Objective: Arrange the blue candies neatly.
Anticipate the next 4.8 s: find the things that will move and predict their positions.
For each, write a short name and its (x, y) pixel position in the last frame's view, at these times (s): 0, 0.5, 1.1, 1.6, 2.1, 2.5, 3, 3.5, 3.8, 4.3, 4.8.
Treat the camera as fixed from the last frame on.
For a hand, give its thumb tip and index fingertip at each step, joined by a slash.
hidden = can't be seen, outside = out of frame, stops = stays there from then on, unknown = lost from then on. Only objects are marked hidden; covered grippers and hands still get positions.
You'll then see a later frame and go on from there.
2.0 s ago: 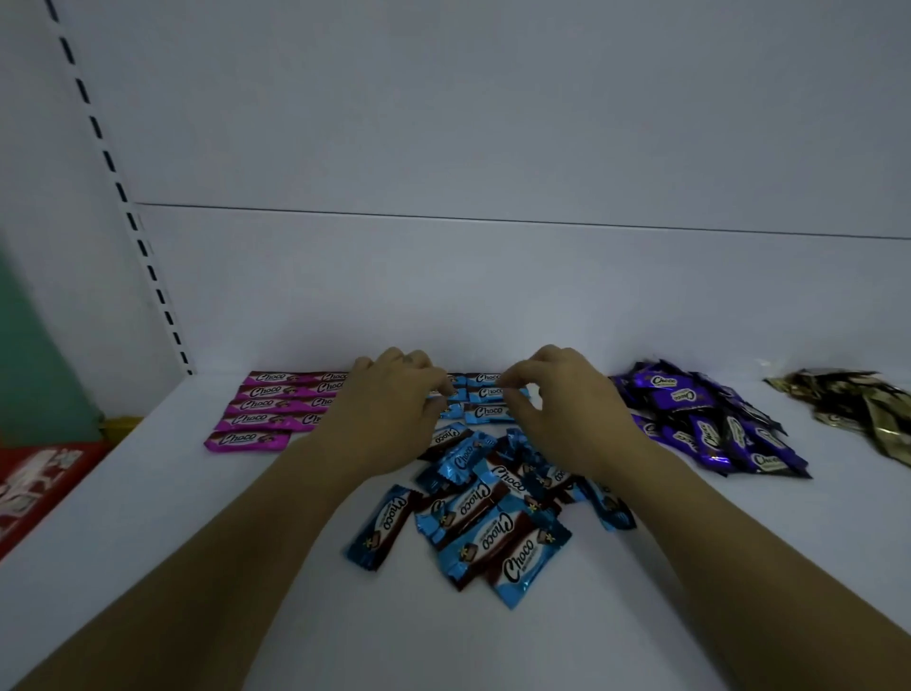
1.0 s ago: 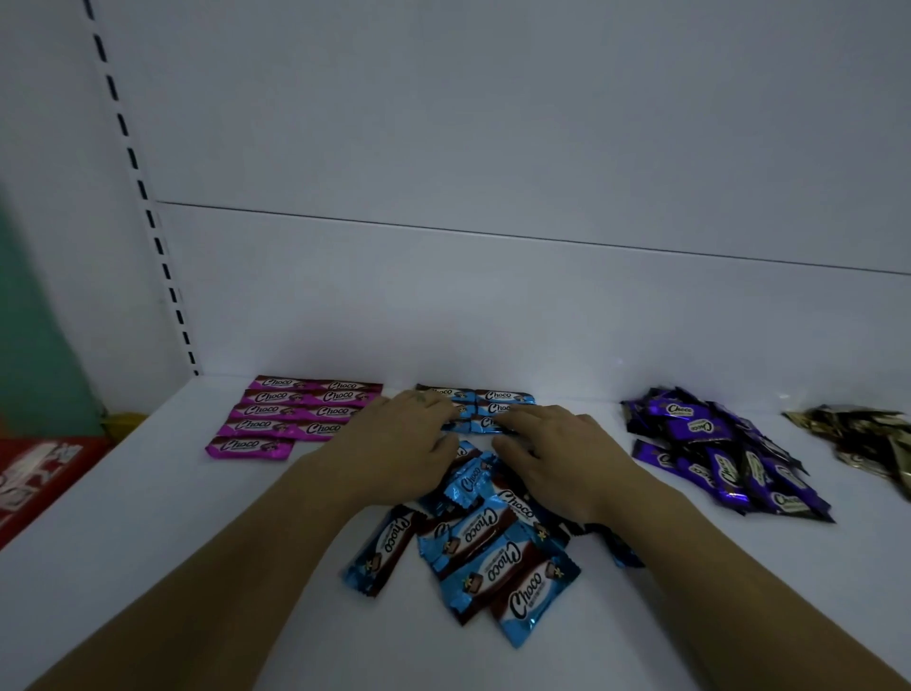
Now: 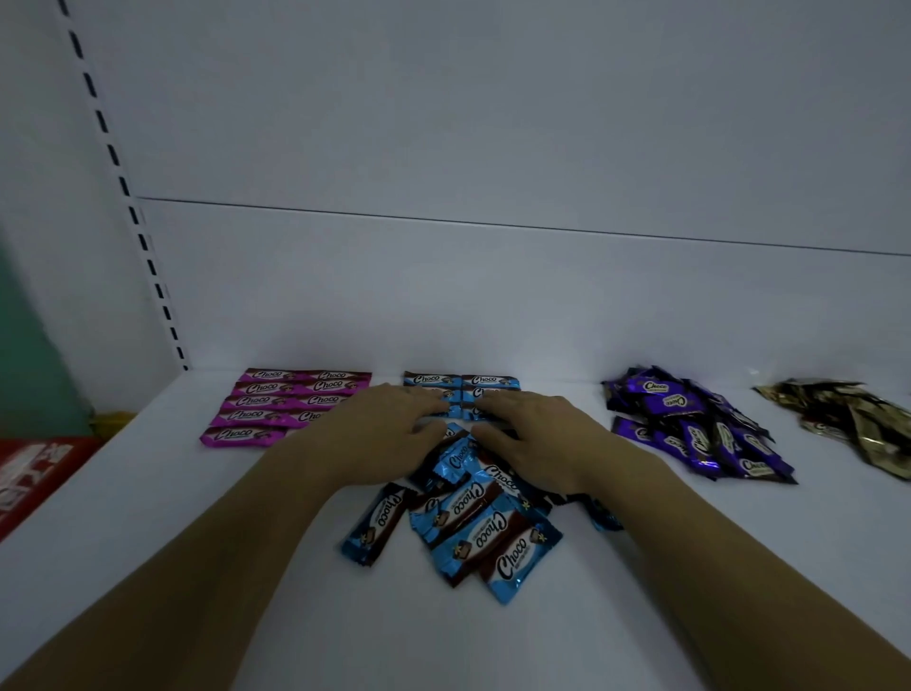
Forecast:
blue Choco candy bar: hidden hidden hidden hidden hidden (451, 462) (436, 419) (417, 381) (432, 388) (430, 414) (478, 444)
blue Choco candy bar: hidden hidden hidden hidden hidden hidden (484, 426) (482, 395) (493, 389) (505, 397) (514, 387)
left hand: (451, 413)/(456, 398) (447, 416)/(450, 389) (439, 417)/(453, 408) (438, 436)/(442, 419) (451, 466)/(453, 450) (450, 468)/(458, 444) (434, 406)/(438, 404) (413, 383)/(419, 394) (414, 370)/(424, 395) (416, 392)/(411, 393) (466, 427)/(458, 430)
right hand: (468, 422)/(465, 409) (463, 420)/(462, 400) (475, 424)/(482, 441) (501, 429)/(484, 401) (483, 462)/(465, 436) (480, 470)/(453, 426) (502, 431)/(498, 429) (498, 373)/(483, 379) (504, 377)/(488, 337) (529, 377)/(532, 386) (540, 374)/(540, 381)

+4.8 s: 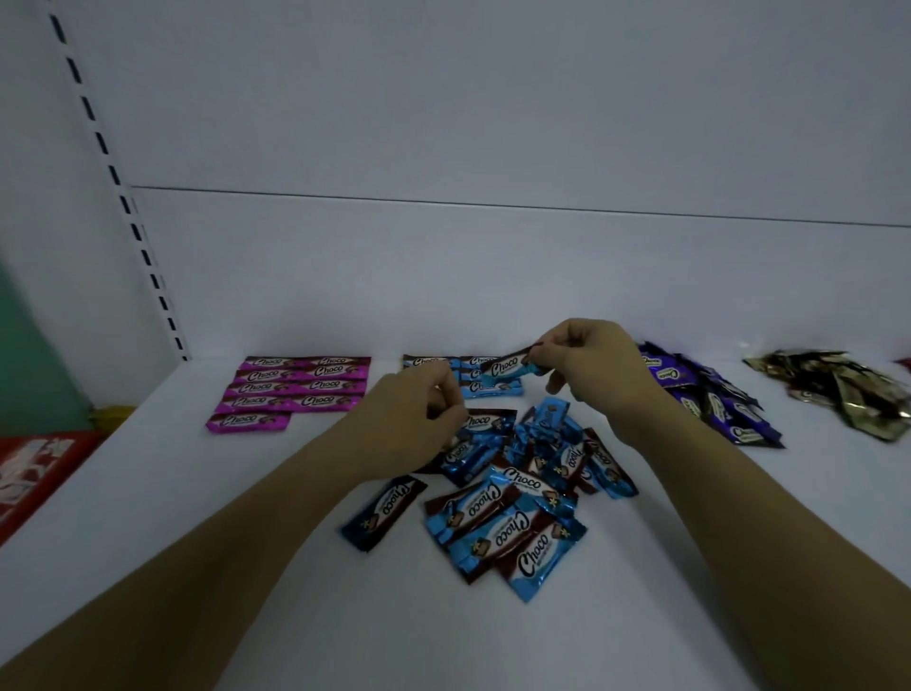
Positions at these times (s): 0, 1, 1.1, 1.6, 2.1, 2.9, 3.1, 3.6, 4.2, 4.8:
blue Choco candy bar: (480, 420) (436, 409) (437, 409) (441, 410) (440, 408) stops
blue Choco candy bar: (512, 365) (478, 410) (476, 411) (476, 409) (479, 405) (475, 400) (490, 402) stops
blue Choco candy bar: (403, 461) (403, 461) (403, 461) (403, 461) (403, 461) (403, 461) (403, 461) (415, 458) (425, 393) (415, 404)
blue Choco candy bar: (440, 431) (440, 431) (440, 431) (440, 431) (440, 431) (440, 431) (440, 431) (467, 453) (500, 381) (496, 429)
left hand: (466, 404)/(460, 408) (441, 411)/(445, 400) (438, 411)/(443, 398) (449, 408)/(453, 399) (450, 411)/(453, 384) (445, 414)/(458, 390) (440, 406)/(454, 385) (422, 465)/(434, 443) (428, 376)/(426, 377) (431, 405)/(435, 394)
right hand: (537, 351)/(537, 358) (486, 419)/(459, 407) (483, 419)/(460, 409) (483, 415)/(465, 405) (482, 410)/(471, 387) (480, 417)/(465, 395) (500, 398)/(482, 384) (460, 456)/(450, 440) (504, 377)/(490, 368) (498, 418)/(496, 413)

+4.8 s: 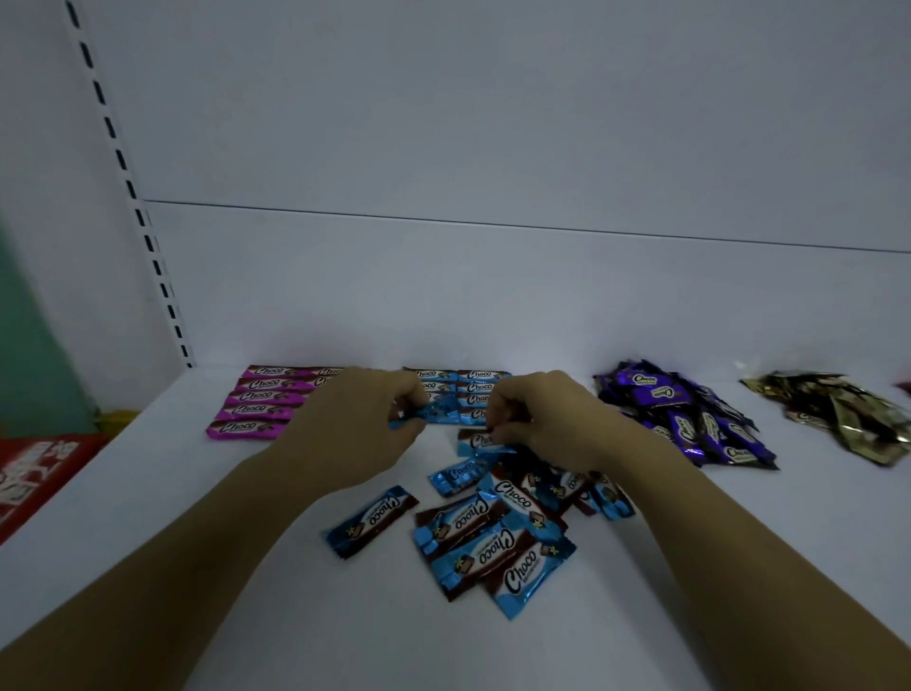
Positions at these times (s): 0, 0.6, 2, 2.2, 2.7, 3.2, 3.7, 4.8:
blue Choco candy bar: (410, 415) (441, 435) hidden hidden hidden (421, 431) stops
blue Choco candy bar: (463, 474) (463, 474) (467, 469) (460, 467) (440, 432) (435, 404) (428, 403) (427, 414)
blue Choco candy bar: (521, 503) (521, 503) (521, 503) (521, 503) (533, 496) (505, 393) (487, 387) (480, 414)
left hand: (427, 417)/(430, 406) (449, 427)/(458, 414) (469, 469)/(477, 443) (456, 469)/(460, 445) (435, 421)/(443, 403) (438, 387)/(451, 342) (422, 397)/(432, 378) (437, 410)/(436, 398)
right hand: (493, 431)/(490, 426) (489, 423)/(485, 407) (509, 452)/(504, 440) (513, 469)/(500, 444) (530, 440)/(529, 445) (538, 376)/(535, 382) (515, 373)/(513, 360) (470, 398)/(449, 373)

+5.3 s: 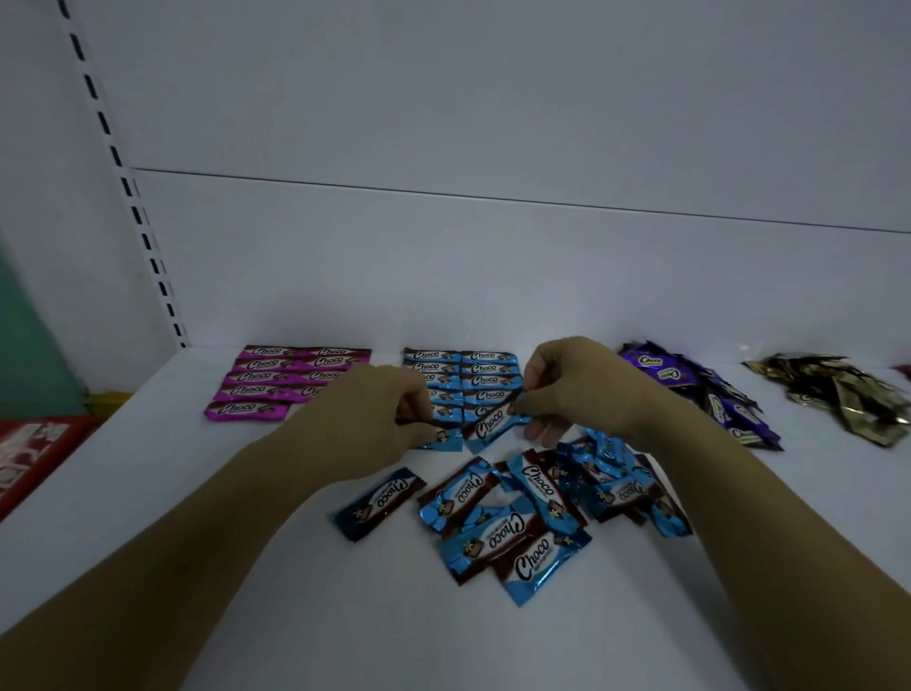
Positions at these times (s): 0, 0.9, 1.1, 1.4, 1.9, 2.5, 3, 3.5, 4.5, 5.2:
blue Choco candy bar: (379, 503) (379, 503) (379, 503) (379, 503) (379, 503) (417, 428) (420, 406) (444, 443) (442, 454) (443, 454)
blue Choco candy bar: (458, 494) (458, 494) (458, 494) (458, 494) (458, 494) (478, 462) (503, 414) (511, 443) (493, 455) (489, 457)
left hand: (441, 429)/(433, 420) (437, 425)/(451, 420) (446, 423)/(457, 399) (448, 427)/(459, 407) (405, 514)/(397, 472) (430, 440)/(424, 426) (452, 399)/(440, 394) (451, 438)/(463, 432) (446, 459)/(449, 442) (452, 450)/(467, 443)
right hand: (513, 405)/(524, 398) (495, 432)/(484, 423) (489, 424)/(479, 405) (482, 428)/(469, 408) (458, 487)/(432, 451) (481, 469)/(481, 456) (500, 419)/(489, 412) (514, 438)/(515, 428) (493, 461)/(487, 449) (497, 455)/(493, 446)

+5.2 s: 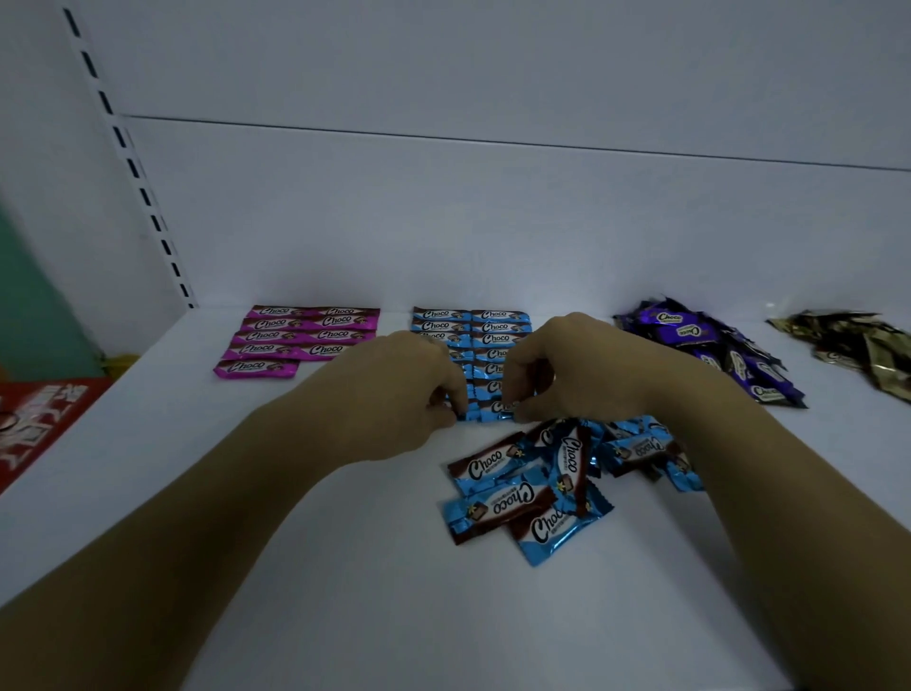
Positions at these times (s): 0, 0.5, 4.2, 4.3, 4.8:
left hand: (462, 406)/(477, 400) (527, 454)/(523, 425) unknown
right hand: (507, 411)/(503, 402) (556, 409)/(542, 394) unknown

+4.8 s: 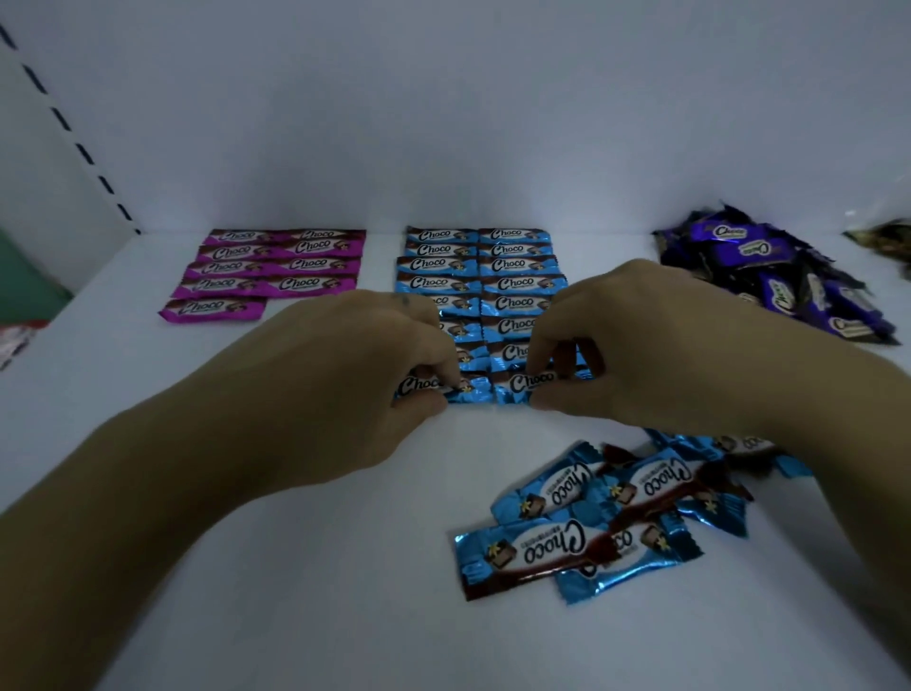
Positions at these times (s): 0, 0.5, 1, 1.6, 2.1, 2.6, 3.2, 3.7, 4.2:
blue Choco candy bar: (534, 550) (534, 550) (511, 440) (444, 335) (417, 253) (441, 414) (459, 417) (482, 426) hidden
blue Choco candy bar: (651, 483) (651, 483) (649, 434) (592, 324) (549, 398) (558, 421) (553, 427) (576, 441) (576, 441)
blue Choco candy bar: (551, 486) (551, 486) (551, 486) (551, 486) (551, 486) (551, 486) (551, 486) (551, 486) (566, 511)
blue Choco candy bar: hidden hidden (696, 502) (696, 502) (696, 502) (696, 502) (696, 502) (696, 502) (704, 521)

